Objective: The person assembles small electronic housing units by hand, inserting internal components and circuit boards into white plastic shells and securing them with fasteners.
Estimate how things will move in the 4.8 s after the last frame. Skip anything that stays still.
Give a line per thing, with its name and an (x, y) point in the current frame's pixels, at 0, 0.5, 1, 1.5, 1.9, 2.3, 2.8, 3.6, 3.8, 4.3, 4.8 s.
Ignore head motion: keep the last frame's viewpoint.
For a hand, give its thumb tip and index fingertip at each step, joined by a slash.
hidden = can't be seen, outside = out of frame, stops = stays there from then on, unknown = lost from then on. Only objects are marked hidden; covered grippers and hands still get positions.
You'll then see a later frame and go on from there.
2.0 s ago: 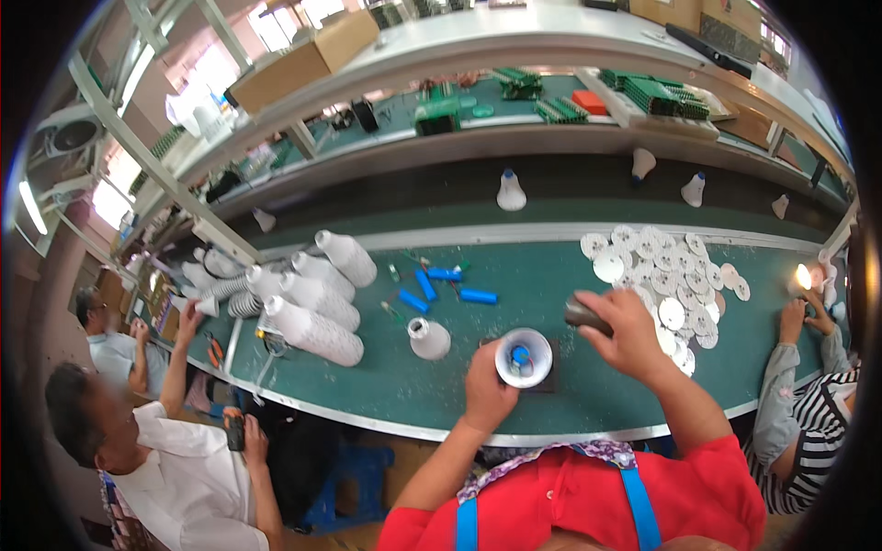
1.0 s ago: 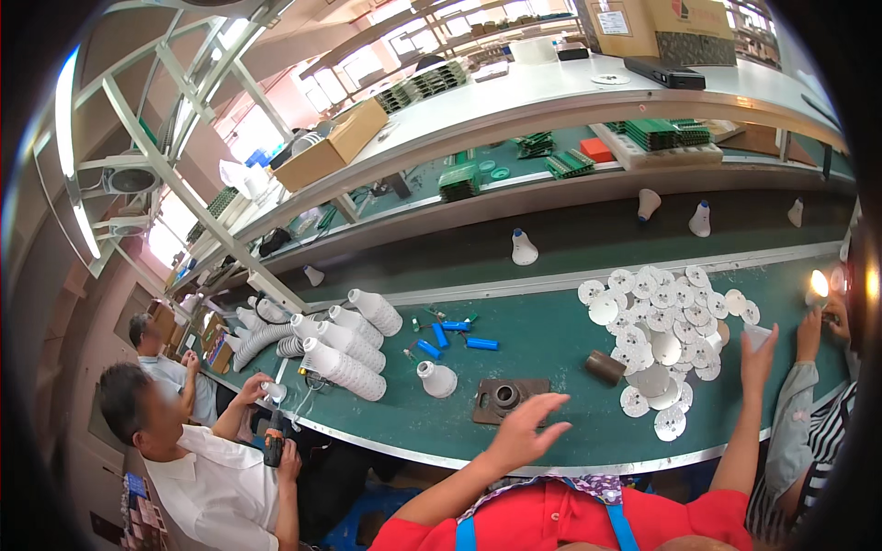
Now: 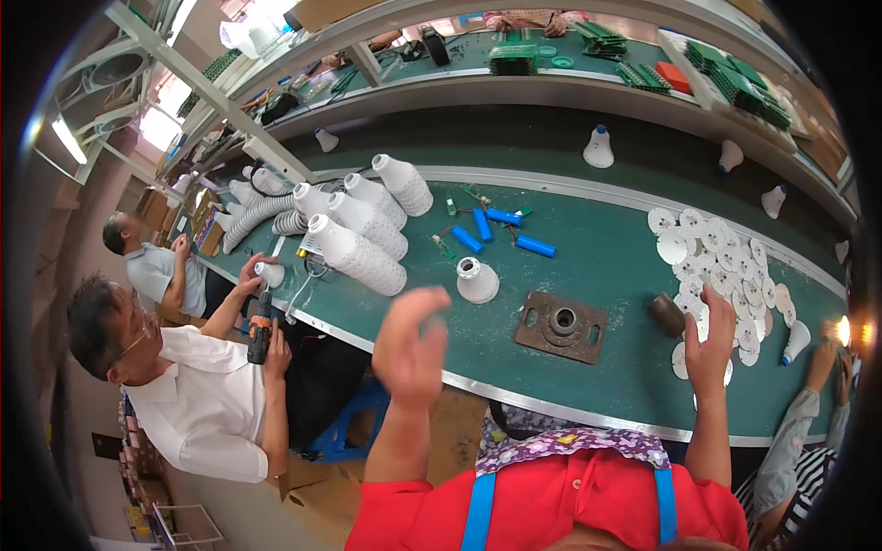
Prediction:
white plastic bulb housing: (475, 278) (475, 278) (483, 288) (442, 297) (447, 289) (453, 322) (489, 314) (541, 354) (537, 354) (526, 351) (549, 375)
white plastic bulb housing: hidden hidden (523, 290) (483, 287) (503, 261) stops
blue battery with green circuit board: (535, 245) (535, 245) (535, 245) (535, 245) (535, 245) (535, 245) (537, 241) (547, 322) (585, 357) (596, 400) (580, 427)
left hand: (448, 328)/(435, 297) (484, 285)/(468, 261) (484, 293)/(472, 268) (443, 305)/(423, 282) (442, 299)/(427, 277) (428, 325)/(447, 308) (484, 322)/(483, 296) (517, 358)/(539, 321) (502, 339)/(537, 322) (504, 356)/(512, 322) (539, 386)/(522, 340)
right hand: (695, 320)/(709, 288) (656, 332)/(661, 303) (518, 298)/(510, 299) (502, 286)/(508, 297) (526, 256)/(534, 237) (529, 223)/(530, 211) (539, 205)/(537, 200) (567, 336)/(565, 314) (576, 371)/(572, 341) (603, 359)/(595, 355) (575, 388)/(559, 400)

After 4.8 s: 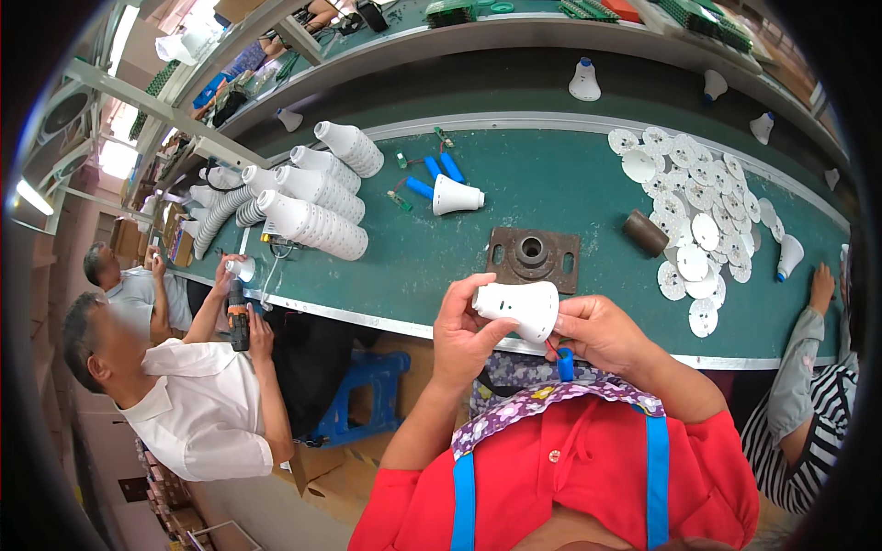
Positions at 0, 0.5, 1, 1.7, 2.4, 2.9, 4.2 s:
white plastic bulb housing: (521, 309) (532, 317) (535, 315) (536, 319) (538, 322) (537, 322) (506, 292)
blue battery with green circuit board: (565, 362) (569, 359) (570, 357) (570, 356) (568, 357) (567, 358) (549, 304)
left hand: (513, 323)/(487, 276) (525, 332)/(508, 293) (530, 336)/(510, 295) (531, 337)/(515, 296) (532, 338)/(517, 298) (531, 339)/(516, 300) (476, 309)/(480, 284)

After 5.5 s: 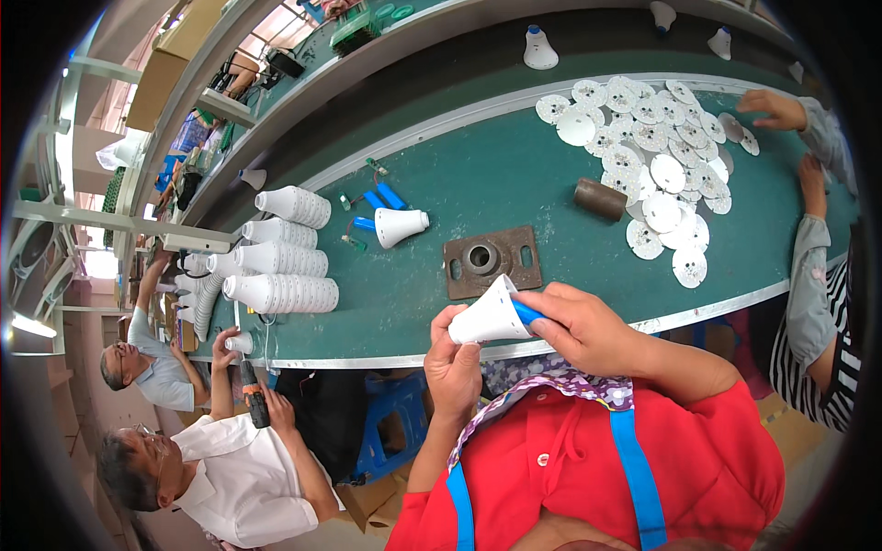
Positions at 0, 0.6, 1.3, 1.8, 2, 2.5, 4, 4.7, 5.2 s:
dark metal cylinder: (599, 198) (599, 198) (599, 198) (599, 198) (599, 198) (599, 198) (599, 198) (575, 195) (468, 246)
white plastic bulb housing: (489, 315) (473, 351) (483, 327) (468, 250) (453, 253) (455, 254) (476, 260) (485, 246) (488, 247)
blue battery with green circuit board: (526, 314) (474, 347) (491, 328) hidden hidden hidden (480, 262) (487, 252) (486, 255)
left hand: (475, 339)/(472, 322) (460, 344)/(450, 341) (470, 333)/(456, 308) (458, 260)/(466, 244) (449, 262)/(461, 245) (463, 253)/(470, 234) (477, 259)/(483, 246) (506, 271)/(466, 237) (500, 267)/(470, 238)
right hand: (538, 330)/(520, 300) (518, 365)/(492, 341) (525, 342)/(501, 315) (496, 254)/(490, 247) (483, 259)/(484, 251) (488, 258)/(477, 249) (473, 254)/(455, 245) (574, 216)/(560, 161) (490, 262)/(436, 233)

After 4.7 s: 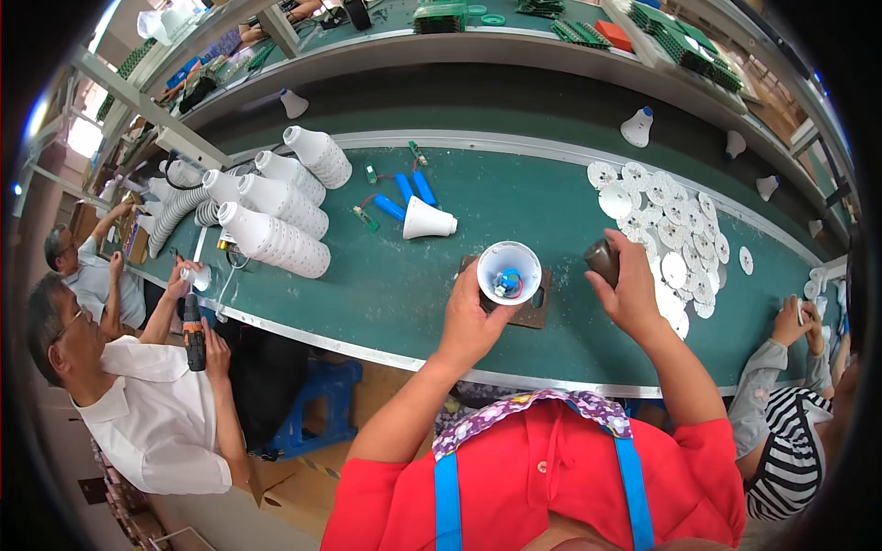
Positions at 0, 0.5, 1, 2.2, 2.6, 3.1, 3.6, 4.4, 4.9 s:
dark metal cylinder: (604, 260) (517, 274) (515, 264) (596, 257) (507, 258) (596, 239) (592, 282) (605, 285) (605, 285)
white plastic bulb housing: (509, 274) (512, 276) (516, 274) (502, 273) (498, 277) (506, 274) (488, 229) (709, 231) (740, 224)
blue battery with green circuit board: (509, 281) (507, 284) (513, 281) (502, 278) (503, 279) (504, 279) (522, 263) hidden hidden
left hand: (519, 304)/(494, 259) (514, 299)/(499, 262) (515, 302)/(503, 260) (517, 302)/(485, 238) (514, 300)/(484, 238) (513, 299)/(489, 242) (480, 236)/(475, 205) (606, 288)/(595, 259) (493, 266)/(481, 236)
right hand: (594, 278)/(607, 229) (531, 295)/(500, 252) (523, 288)/(492, 247) (587, 269)/(600, 235) (516, 291)/(499, 252) (589, 255)/(593, 216) (584, 295)/(593, 262) (713, 248)/(706, 238) (746, 232)/(745, 234)

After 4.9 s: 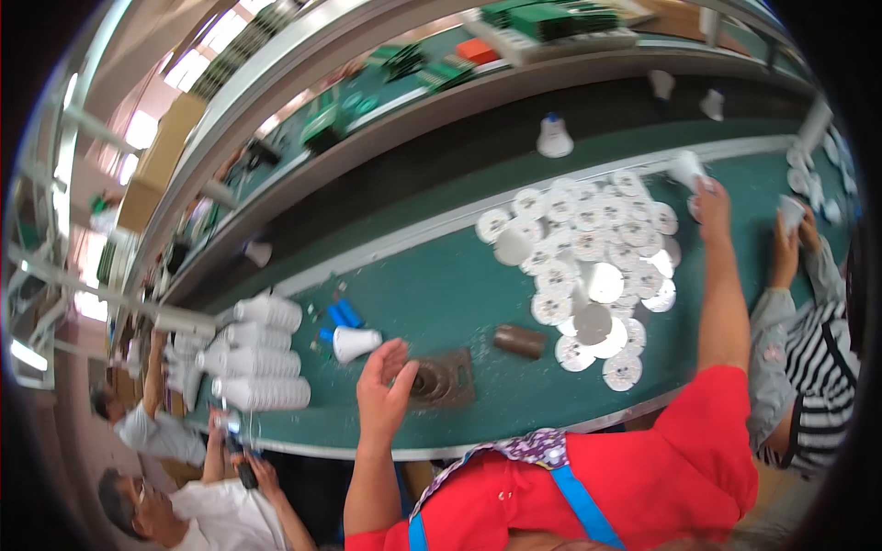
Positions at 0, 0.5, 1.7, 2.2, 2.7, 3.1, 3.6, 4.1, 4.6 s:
white plastic bulb housing: (688, 171) (734, 215) hidden hidden hidden hidden hidden hidden hidden
white plastic bulb housing: (354, 343) (364, 340) (370, 383) (363, 403) (385, 427) (391, 419) (415, 427) (432, 428) (431, 430)
blue battery with green circuit board: (349, 313) (349, 313) (378, 310) (343, 355) (431, 432) (446, 436) (462, 450) stops
left hand: (410, 366)/(396, 343) (358, 346)/(355, 344) (391, 394)/(358, 366) (373, 420)/(353, 395) (360, 438)/(372, 406) (369, 428)/(375, 400) (422, 442)/(395, 411) (430, 443)/(412, 415) (431, 447)/(411, 419)
right hand: (697, 177)/(699, 177) (733, 231)/(747, 220) (379, 279)/(384, 264) (369, 314)/(361, 302) (421, 414)/(416, 410) (427, 420)/(425, 418) (444, 433)/(436, 437) stops

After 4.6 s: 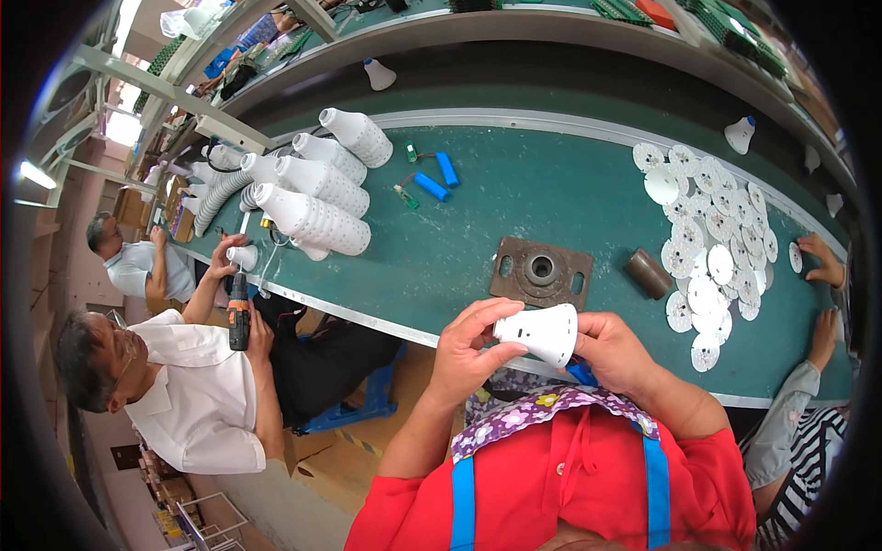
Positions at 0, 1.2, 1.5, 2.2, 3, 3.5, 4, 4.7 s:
white plastic bulb housing: (540, 332) (529, 325) (518, 321) (490, 314) (514, 331) (530, 324) (530, 252) (526, 257)
blue battery with green circuit board: (580, 372) hidden hidden (575, 285) (549, 338) hidden hidden hidden
left hand: (521, 353)/(517, 310) (504, 348)/(496, 326) (493, 342)/(501, 329) (454, 336)/(462, 318) (489, 344)/(489, 331) (501, 330)/(496, 322) (526, 275)/(532, 271) (518, 264)/(521, 240)
right hand: (558, 336)/(540, 338) (549, 349)/(532, 334) (538, 347)/(527, 328) (574, 300)/(552, 288) (549, 354)/(545, 324) (555, 353)/(554, 332) (563, 280)/(566, 271) (551, 279)/(550, 271)

